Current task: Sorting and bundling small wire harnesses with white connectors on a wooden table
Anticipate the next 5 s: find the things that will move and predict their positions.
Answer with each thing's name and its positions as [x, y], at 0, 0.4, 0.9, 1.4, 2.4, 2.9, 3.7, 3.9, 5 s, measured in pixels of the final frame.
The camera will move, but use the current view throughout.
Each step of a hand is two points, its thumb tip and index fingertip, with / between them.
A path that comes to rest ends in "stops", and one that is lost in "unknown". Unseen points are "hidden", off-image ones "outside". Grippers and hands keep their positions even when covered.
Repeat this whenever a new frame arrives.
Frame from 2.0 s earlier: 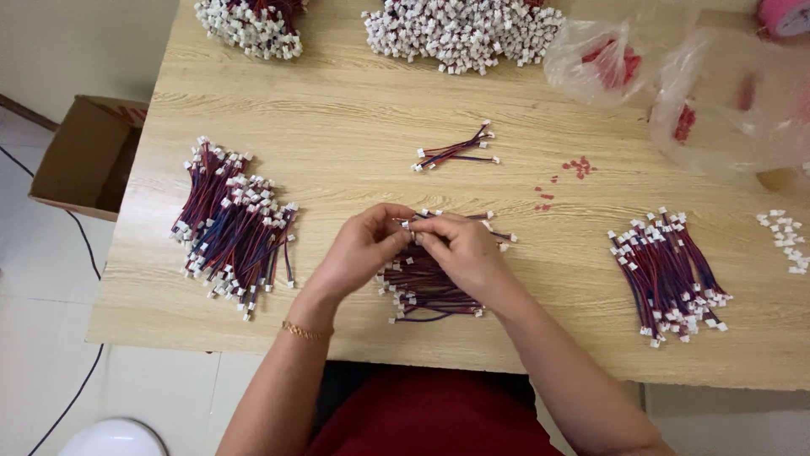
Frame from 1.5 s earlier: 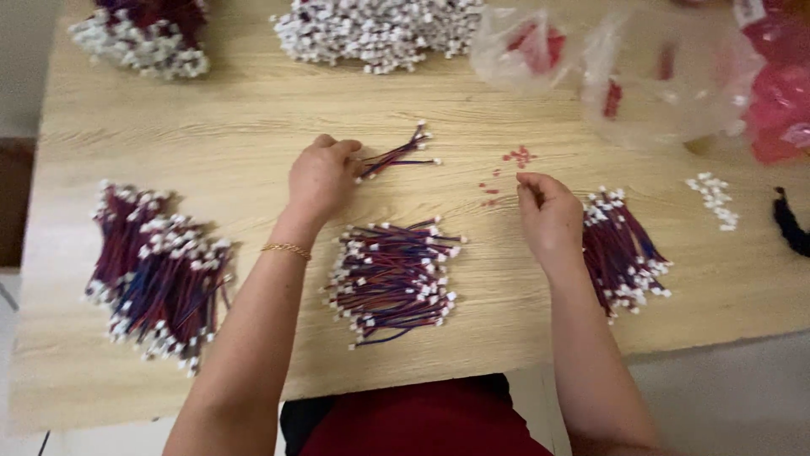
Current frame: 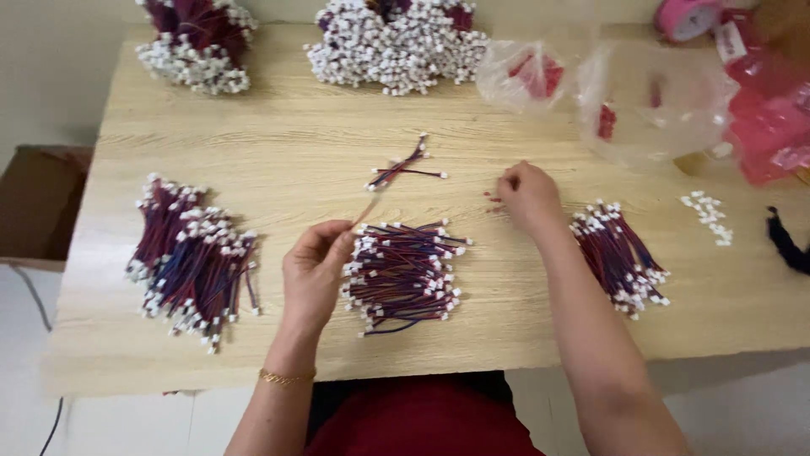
red and blue wire harness: [367, 210] [412, 214] [388, 234] [406, 243] [414, 241] [416, 236] [416, 236] [416, 236] hidden
red and blue wire harness: [401, 165] [401, 165] [401, 165] [401, 165] [401, 165] [401, 165] [401, 165] [401, 165] [380, 170]
left hand: [350, 235]/[346, 225] [366, 235]/[364, 222] [360, 244]/[362, 234] [361, 250]/[355, 233] [366, 248]/[361, 229] [341, 232]/[344, 224] [375, 189]/[368, 178] [372, 192]/[367, 182] [355, 178]/[349, 165]
right hand: [500, 186]/[505, 185] [420, 242]/[416, 226] [365, 244]/[362, 239] [367, 251]/[367, 244] [379, 254]/[372, 243] [490, 189]/[490, 179] [505, 176]/[507, 176] [508, 178]/[510, 175] [449, 204]/[442, 199]

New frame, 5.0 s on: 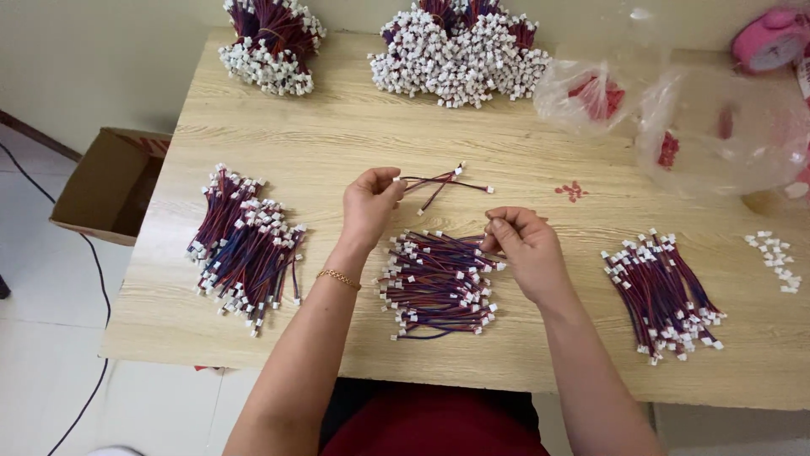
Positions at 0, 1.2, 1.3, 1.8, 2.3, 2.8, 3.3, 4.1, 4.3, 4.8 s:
red and blue wire harness: [428, 181] [450, 199] [429, 232] [429, 257] [431, 261] [450, 268] [454, 274] [462, 267] [459, 266] [455, 248]
left hand: [404, 186]/[399, 174] [410, 220]/[401, 207] [414, 237]/[406, 221] [408, 255]/[406, 239] [406, 257]/[403, 239] [406, 267]/[403, 250] [414, 278]/[411, 260] [417, 277]/[413, 256] [419, 283]/[417, 263] [391, 249]/[386, 248]
right hand: [495, 221]/[488, 216] [430, 237]/[432, 232] [423, 244]/[423, 240] [419, 267]/[413, 257] [421, 270]/[413, 263] [417, 278]/[411, 266] [418, 291]/[421, 286] [428, 292]/[421, 284] [428, 291]/[420, 280] [538, 222]/[538, 214]

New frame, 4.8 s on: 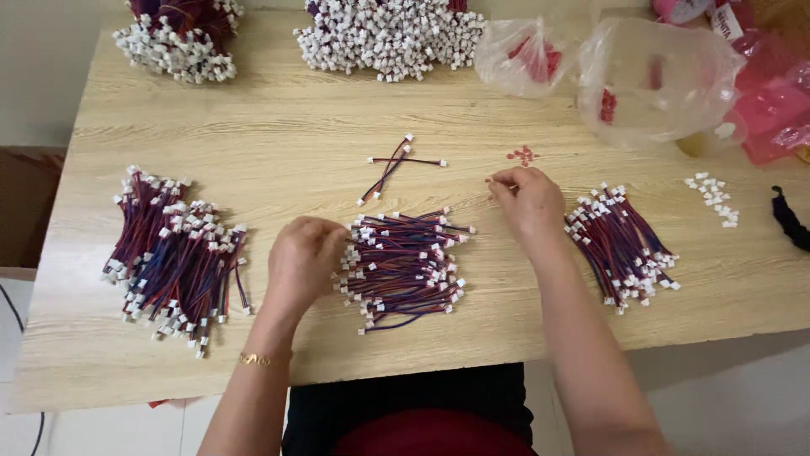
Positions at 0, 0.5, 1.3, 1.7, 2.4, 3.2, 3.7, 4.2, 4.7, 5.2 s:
red and blue wire harness: [386, 171] [386, 171] [402, 170] [389, 177] [371, 209] [392, 208] [401, 218] [396, 233] [408, 233] [409, 236]
left hand: [347, 236]/[342, 236] [364, 198]/[360, 189] [369, 180]/[364, 178] [348, 178]/[344, 173] [315, 221]/[317, 213] [342, 234]/[345, 226] [351, 235]/[352, 225] [353, 238]/[346, 220] [358, 240]/[353, 223] [361, 242]/[351, 216]
right hand: [497, 188]/[496, 179] [487, 173]/[489, 181] [451, 203]/[456, 183] [443, 198]/[447, 185] [501, 199]/[499, 189] [457, 217]/[459, 210] [379, 239]/[376, 230] [363, 240]/[359, 233] [369, 248]/[369, 236] [376, 250]/[370, 241]

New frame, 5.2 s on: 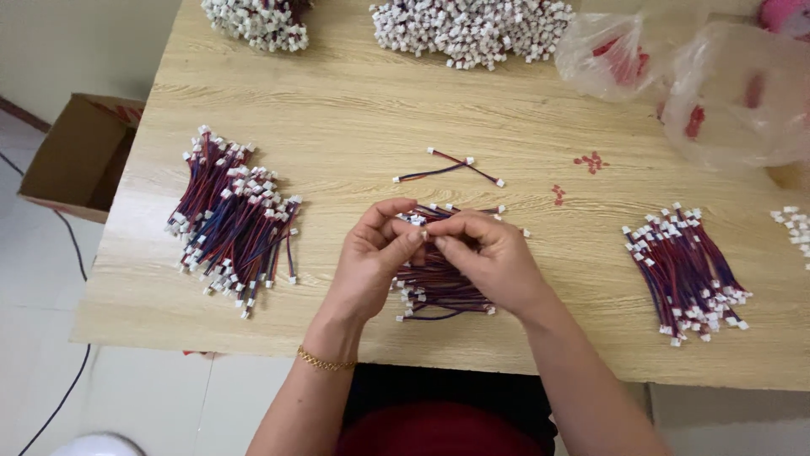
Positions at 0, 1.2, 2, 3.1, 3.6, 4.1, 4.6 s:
red and blue wire harness: [434, 172] [434, 172] [425, 170] [426, 212] [424, 219] [431, 221] [467, 228]
left hand: [420, 232]/[412, 204] [407, 189]/[399, 175] [384, 190]/[382, 183] [403, 212]/[403, 198] [412, 222]/[405, 201] [419, 226]/[415, 205] [422, 232]/[417, 207]
right hand: [435, 243]/[430, 233] [559, 186]/[560, 191] [566, 188]/[568, 182] [423, 232]/[421, 214] [422, 225]/[417, 223] [423, 232]/[423, 227] [431, 237]/[425, 225]

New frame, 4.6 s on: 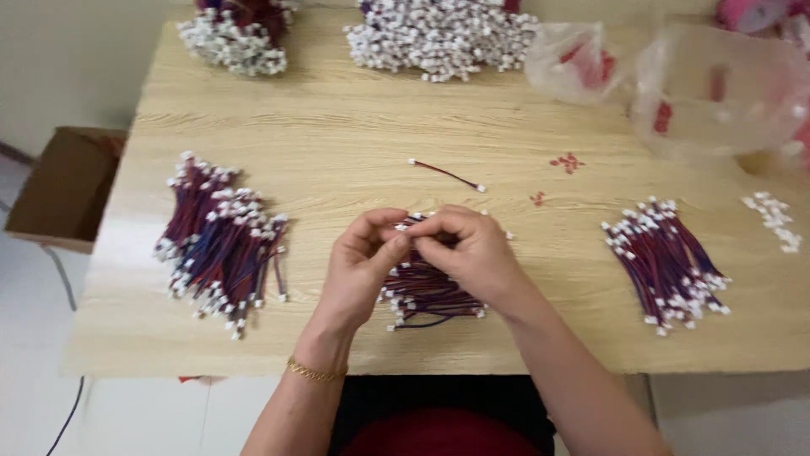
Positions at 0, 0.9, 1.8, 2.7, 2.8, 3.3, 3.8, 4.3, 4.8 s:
red and blue wire harness: [447, 172] [448, 169] [414, 204] [426, 227] [427, 227] [432, 229] hidden hidden hidden
bundle of wire harnesses: [423, 261] [423, 261] [423, 261] [423, 261] [423, 261] [423, 261] [423, 261] [423, 245] [435, 220]
bundle of wire harnesses: [433, 296] [433, 296] [433, 296] [433, 296] [433, 296] [433, 296] [433, 296] [422, 286] [447, 265]
left hand: [406, 239]/[400, 215] [414, 169]/[411, 149] [385, 210]/[388, 198] [408, 230]/[402, 207] [409, 230]/[403, 208] [412, 235]/[405, 209] [385, 225]/[387, 213] [385, 247]/[374, 222] [430, 285]/[421, 252]
right hand: [414, 243]/[408, 232] [532, 195]/[536, 195] [412, 216]/[410, 206] [418, 232]/[418, 225] [417, 235]/[418, 227] [424, 238]/[418, 228] [417, 269]/[444, 202] [433, 319]/[430, 224] [430, 248]/[453, 199]

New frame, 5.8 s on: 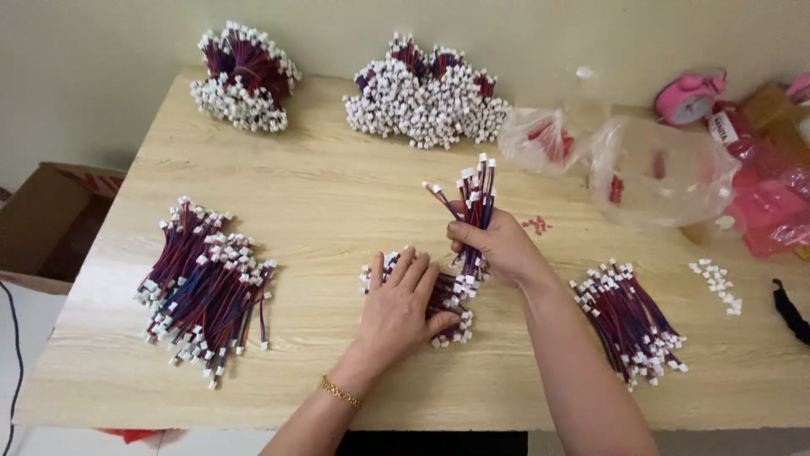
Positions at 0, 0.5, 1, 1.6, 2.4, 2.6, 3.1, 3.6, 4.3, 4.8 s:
bundle of wire harnesses: [473, 222] [431, 200] [432, 167] [443, 162] [452, 203] [449, 209] [446, 178] [442, 166] [368, 311] [355, 369]
bundle of wire harnesses: [433, 298] [423, 299] [423, 299] [423, 299] [423, 299] [423, 299] [423, 299] [423, 299] [423, 299] [411, 305]
left hand: [461, 321]/[437, 265] [382, 176]/[372, 163] [417, 150]/[445, 130] [417, 149]/[443, 130] [458, 250]/[424, 171] [446, 242]/[439, 224] [443, 204]/[440, 181] [437, 191]/[442, 181] [373, 274]/[376, 276] [374, 333]/[380, 330]
right hand: [442, 225]/[449, 214] [400, 213]/[411, 205] [405, 208]/[413, 183] [412, 200]/[421, 173] [423, 191]/[430, 170] [418, 200]/[428, 173] [414, 187]/[427, 166] [413, 181]/[430, 158] [429, 202]/[412, 199] [405, 302]/[418, 284]

